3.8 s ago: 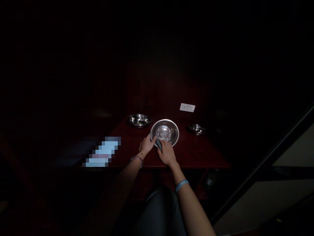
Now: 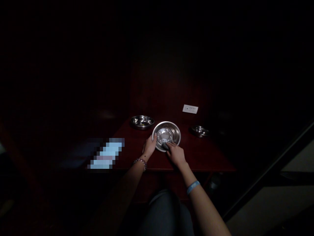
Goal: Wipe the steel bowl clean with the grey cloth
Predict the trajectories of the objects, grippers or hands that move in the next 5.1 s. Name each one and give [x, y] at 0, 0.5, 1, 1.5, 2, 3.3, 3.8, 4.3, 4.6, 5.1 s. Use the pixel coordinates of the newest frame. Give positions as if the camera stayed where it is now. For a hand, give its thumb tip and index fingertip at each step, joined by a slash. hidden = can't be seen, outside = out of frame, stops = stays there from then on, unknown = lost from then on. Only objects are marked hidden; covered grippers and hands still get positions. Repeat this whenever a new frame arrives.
large steel bowl: hidden hidden [166, 136] [165, 136] [166, 136] [163, 136] [161, 134] [161, 132] [168, 127] [167, 134]
grey cloth: [167, 146] [171, 135] [160, 142] [163, 145] [168, 141] [159, 145] [159, 145] [161, 142] [171, 142] [175, 147]
right hand: [168, 151]/[165, 144] [173, 138]/[174, 133] [161, 146]/[159, 137] [163, 145]/[161, 143] [168, 144]/[170, 138] [162, 147]/[158, 143] [159, 151]/[157, 141] [162, 148]/[158, 142] [167, 140]/[166, 138] [176, 136]/[173, 134]

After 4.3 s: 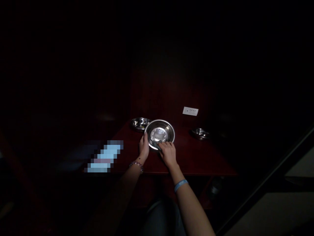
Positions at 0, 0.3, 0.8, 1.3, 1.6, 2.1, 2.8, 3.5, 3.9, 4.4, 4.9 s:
large steel bowl: [159, 134] [166, 130] [165, 137] [160, 140] [160, 141] [160, 143] [160, 143] [159, 143] [156, 139] stops
grey cloth: [159, 144] [169, 145] [173, 150] [173, 151] [174, 146] [175, 138] [173, 136] [172, 137] [169, 139] [164, 139] [156, 139]
left hand: [146, 134]/[149, 132] [144, 134]/[151, 132] [145, 134]/[150, 132] [146, 134]/[150, 138] [146, 134]/[149, 138] [147, 134]/[150, 139] [147, 136]/[150, 139] [146, 135]/[149, 139] [143, 136]/[146, 136] [146, 136]/[149, 136] [143, 133]/[151, 133]
right hand: [160, 150]/[157, 145] [166, 143]/[164, 140] [174, 138]/[172, 137] [173, 140]/[170, 139] [174, 141]/[173, 139] [176, 141]/[177, 137] [174, 140]/[174, 134] [173, 140]/[173, 136] [168, 141]/[168, 136] [164, 143]/[164, 136] [156, 150]/[154, 139]

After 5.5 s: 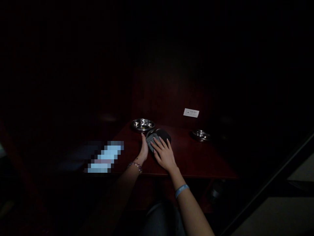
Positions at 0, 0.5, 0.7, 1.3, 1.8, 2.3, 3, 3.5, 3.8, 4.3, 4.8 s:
grey cloth: [154, 142] [155, 142] [155, 144] [156, 141] [160, 139] [172, 138] [160, 139] [157, 140] [160, 139] [171, 138] [172, 139]
right hand: [155, 152]/[151, 143] [155, 152]/[151, 143] [152, 155]/[150, 144] [156, 151]/[154, 141] [160, 148]/[160, 138] [171, 144]/[172, 137] [161, 148]/[160, 139] [158, 150]/[156, 141] [161, 148]/[160, 139] [171, 144]/[172, 138] [171, 144]/[172, 137]

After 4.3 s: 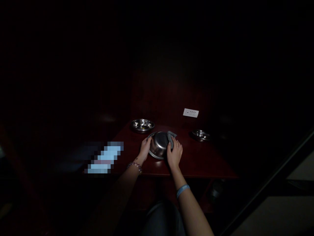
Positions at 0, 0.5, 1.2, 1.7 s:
grey cloth: [171, 138] [172, 139] [171, 139] [163, 139]
right hand: [171, 144]/[172, 138] [171, 144]/[172, 138] [171, 144]/[172, 137] [164, 147]/[164, 138]

